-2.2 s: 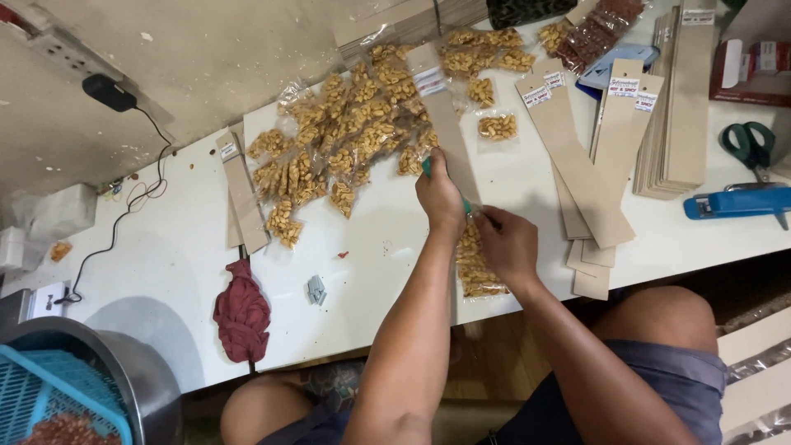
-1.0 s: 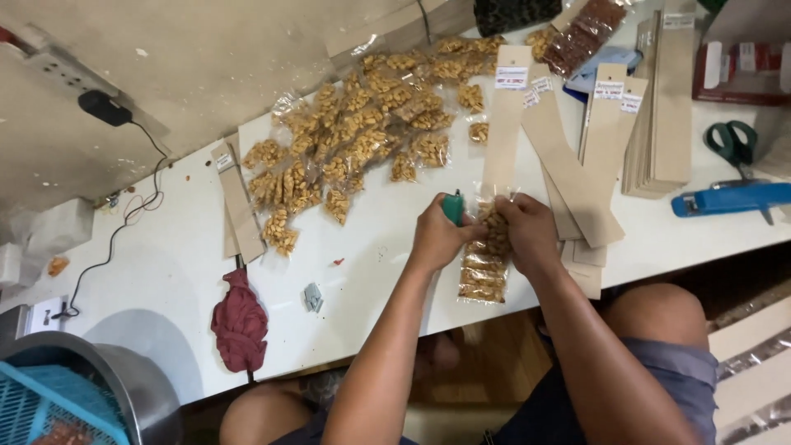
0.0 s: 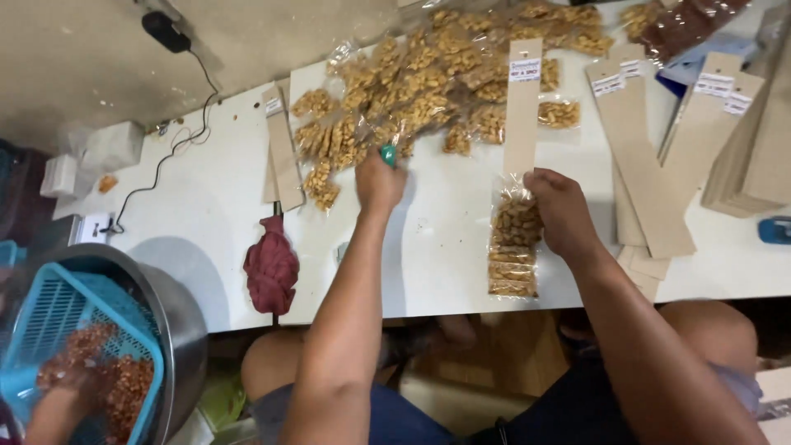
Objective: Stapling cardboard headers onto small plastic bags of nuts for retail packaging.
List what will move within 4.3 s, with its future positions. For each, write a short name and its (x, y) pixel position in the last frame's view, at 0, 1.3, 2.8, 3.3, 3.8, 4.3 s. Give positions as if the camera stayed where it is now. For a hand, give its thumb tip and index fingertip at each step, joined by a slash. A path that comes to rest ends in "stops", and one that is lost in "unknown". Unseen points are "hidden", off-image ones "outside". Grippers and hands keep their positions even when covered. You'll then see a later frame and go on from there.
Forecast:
small teal stapler: (388, 157) (461, 158) (484, 259) (468, 336) (451, 420) (410, 165)
labelled cardboard header strip: (519, 167) (485, 180) (538, 169) (636, 162) (637, 178) (533, 185)
left hand: (404, 172)/(393, 160) (466, 122)/(480, 137) (463, 253)/(470, 240) unknown
right hand: (522, 175)/(521, 178) (493, 195)/(492, 195) (540, 175)/(540, 183) (628, 194)/(603, 181) (604, 183)/(609, 190) (545, 176)/(540, 175)

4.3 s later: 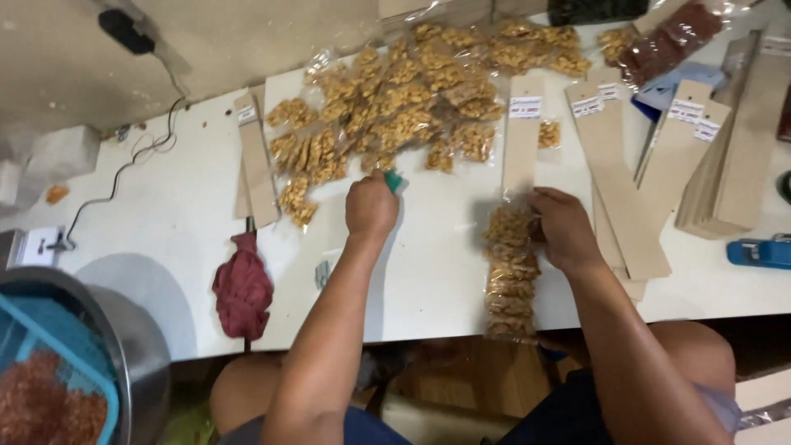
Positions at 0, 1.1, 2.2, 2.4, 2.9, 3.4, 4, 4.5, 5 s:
small teal stapler: (393, 182) (481, 208) (480, 177) (487, 191) (492, 166) (510, 152) (506, 190) (492, 160) (492, 123)
labelled cardboard header strip: (517, 204) (536, 209) (533, 221) (527, 222) (527, 224) (521, 227) (520, 236) (523, 231) (507, 240)
small clear bag of nuts: hidden hidden (534, 188) (528, 207) (528, 207) (519, 218) (522, 223) hidden hidden
small clear bag of nuts: hidden hidden hidden hidden hidden hidden (516, 153) (527, 195) (510, 206)
left hand: (386, 194)/(380, 188) (514, 221)/(496, 219) (506, 182)/(501, 171) (512, 200)/(510, 195) (523, 178)/(504, 172) (524, 114)/(532, 137) (509, 185)/(512, 170) (517, 172)/(505, 165) (525, 117)/(519, 142)
right hand: (529, 196)/(523, 193) (541, 191)/(540, 205) (600, 148)/(534, 180) (538, 191)/(538, 191) (543, 188)/(540, 190) (535, 195)/(532, 197) (582, 158)/(525, 179) (539, 175)/(536, 181) (526, 193)/(523, 190)

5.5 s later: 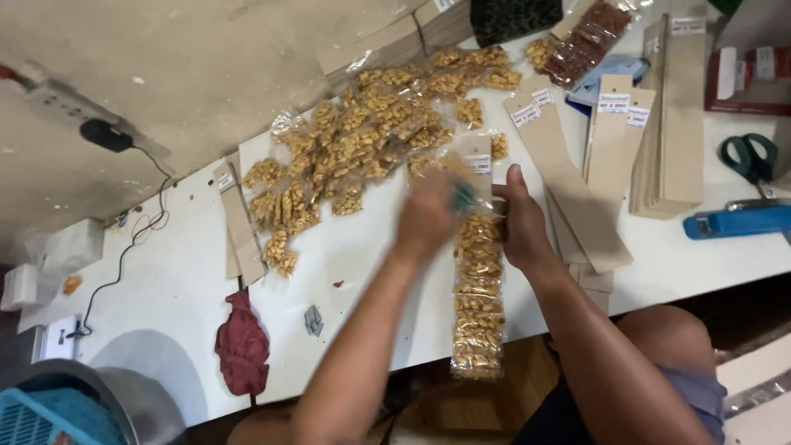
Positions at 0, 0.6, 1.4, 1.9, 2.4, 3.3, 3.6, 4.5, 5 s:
small teal stapler: (461, 195) (440, 169) (449, 176) (351, 350) (356, 363) (382, 318) (390, 331) (387, 313) (403, 306)
labelled cardboard header strip: (478, 253) (483, 251) (476, 258) (642, 268) outside hidden hidden hidden hidden
labelled cardboard header strip: (565, 182) (565, 182) (565, 182) (565, 182) (565, 182) (565, 182) (565, 182) (565, 182) (560, 199)
small clear bag of nuts: (457, 167) (479, 201) (474, 223) hidden hidden hidden hidden hidden hidden
small clear bag of nuts: (498, 146) (498, 146) (498, 146) (498, 146) (498, 146) (498, 146) (498, 146) (506, 184) (501, 188)
left hand: (450, 199)/(458, 181) (475, 179)/(452, 169) (451, 135)/(459, 152) (359, 333)/(368, 340) (368, 346)/(373, 358) (395, 304)/(395, 303) (407, 323)/(406, 316) (404, 309)/(402, 300) (417, 307)/(404, 288)
right hand: (513, 168)/(479, 192) (488, 187)/(485, 191) (483, 200)/(481, 198) (705, 269)/(680, 245) outside (538, 183)/(544, 158) (465, 84)/(486, 54) (473, 207)/(470, 181) (608, 234)/(616, 227)

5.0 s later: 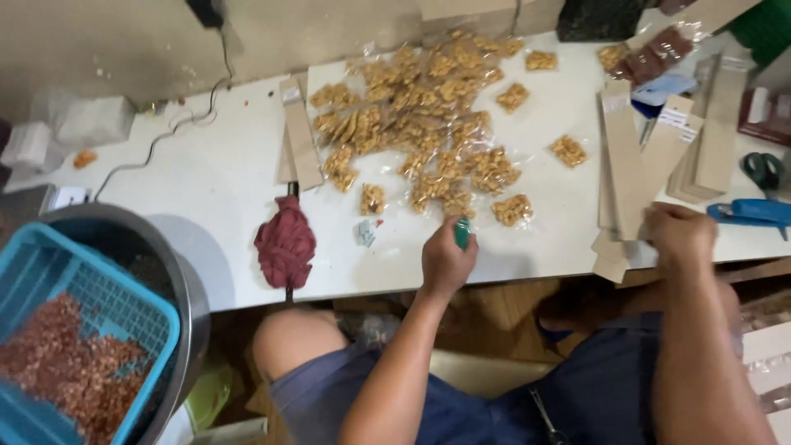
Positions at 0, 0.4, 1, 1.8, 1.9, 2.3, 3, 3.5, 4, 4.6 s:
small teal stapler: (461, 232) (531, 288) (465, 220) (467, 205) (467, 202) (466, 231) (469, 206) (471, 193) (513, 158) (510, 190)
labelled cardboard header strip: (625, 163) (626, 136) (499, 141) (506, 139) (495, 131) (546, 148) (534, 159) (532, 133) (565, 119) (598, 113)
small clear bag of nuts: (512, 210) (514, 241) (499, 250) (494, 258) (494, 257) (507, 246) hidden hidden hidden hidden
small clear bag of nuts: (457, 201) (457, 201) hidden hidden hidden (453, 204) (501, 238) (511, 239) (535, 227) hidden
left hand: (475, 235)/(466, 216) (527, 280)/(526, 273) (488, 226)/(475, 217) (475, 178)/(476, 190) (473, 178)/(476, 188) (466, 239)/(459, 226) (491, 221)/(483, 210) (500, 188)/(490, 199) (526, 165)/(516, 160) (534, 199)/(525, 193)
right hand: (644, 210)/(649, 208) (636, 211)/(641, 209) (508, 229)/(508, 224) (499, 234)/(505, 223) (498, 237)/(503, 227) (522, 225)/(521, 216) (513, 226)/(513, 224) (519, 218)/(517, 219) (546, 205)/(547, 199) (561, 176)/(554, 187)

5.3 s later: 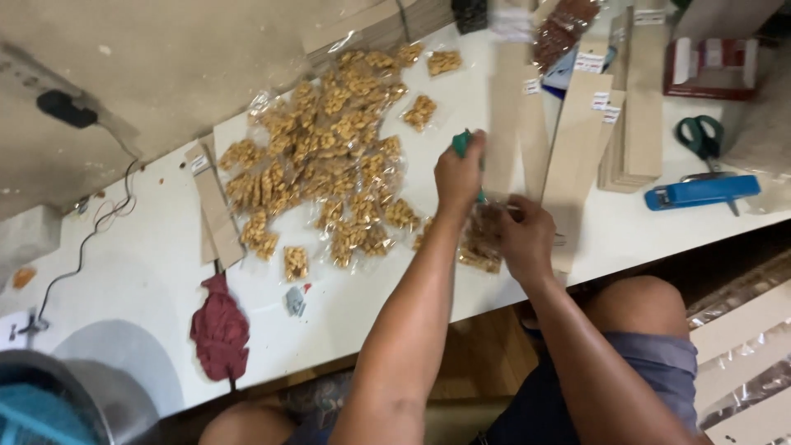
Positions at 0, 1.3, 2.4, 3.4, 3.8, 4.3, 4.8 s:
small teal stapler: (467, 157) (464, 163) (431, 185) (399, 161) (418, 182) (398, 155) (400, 176)
labelled cardboard header strip: (501, 130) (500, 148) (480, 166) (456, 183) (452, 184) (449, 186) (471, 195)
small clear bag of nuts: hidden hidden hidden (438, 201) (448, 224) (450, 225) (465, 226)
left hand: (483, 137)/(481, 149) (481, 168)/(476, 163) (458, 190)/(445, 190) (423, 177)/(415, 168) (438, 201)/(432, 190) (420, 139)/(417, 151) (417, 198)/(404, 191)
right hand: (498, 209)/(500, 202) (496, 204)/(498, 199) (481, 203)/(482, 204) (482, 152)/(464, 191) (462, 208)/(461, 204) (456, 201)/(456, 204) (477, 199)/(474, 191)

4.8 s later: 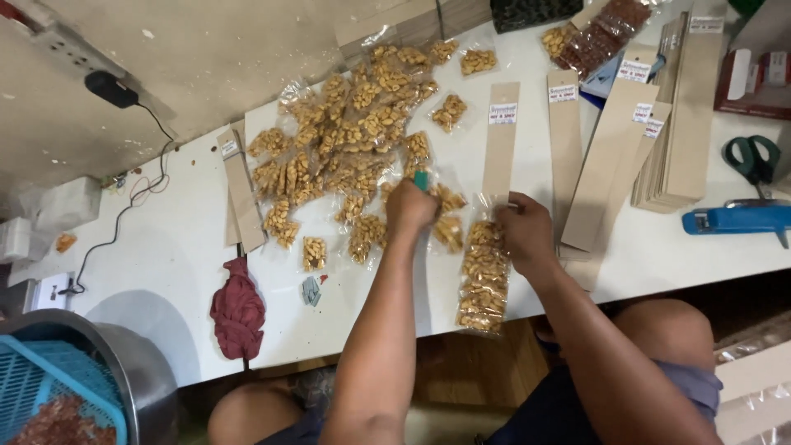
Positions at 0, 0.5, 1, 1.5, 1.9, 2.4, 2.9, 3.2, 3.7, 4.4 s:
small teal stapler: (421, 182) (455, 197) (445, 159) (448, 212) (461, 207) (438, 176) (444, 167) (455, 164) (410, 181) (443, 158)
labelled cardboard header strip: (493, 206) (490, 204) (484, 206) (490, 217) (486, 224) (488, 220) (489, 219) (479, 226) (480, 233) (484, 230)
small clear bag of nuts: (447, 198) (484, 216) (478, 222) (486, 228) hidden hidden hidden hidden hidden hidden
small clear bag of nuts: (447, 232) (447, 232) (448, 239) (448, 245) (489, 219) (483, 215) (488, 216) (480, 223) (479, 226) hidden
small clear bag of nuts: (394, 196) (394, 196) (394, 196) (394, 196) (394, 196) (394, 196) (394, 196) (394, 196) (432, 199) (480, 203)
left hand: (438, 205)/(424, 197) (483, 224)/(464, 207) (454, 130)/(462, 150) (443, 240)/(443, 216) (468, 214)/(473, 195) (476, 190)/(457, 175) (473, 167)/(460, 173) (453, 125)/(474, 146) (421, 203)/(411, 189) (468, 163)/(460, 163)
right hand: (498, 211)/(496, 202) (490, 194)/(490, 201) (489, 202)/(488, 206) (498, 206)/(496, 198) (501, 181)/(491, 191) (491, 189)/(490, 190) (494, 192)/(494, 192) (487, 199)/(486, 200) (491, 187)/(485, 187) (492, 187)/(494, 189)

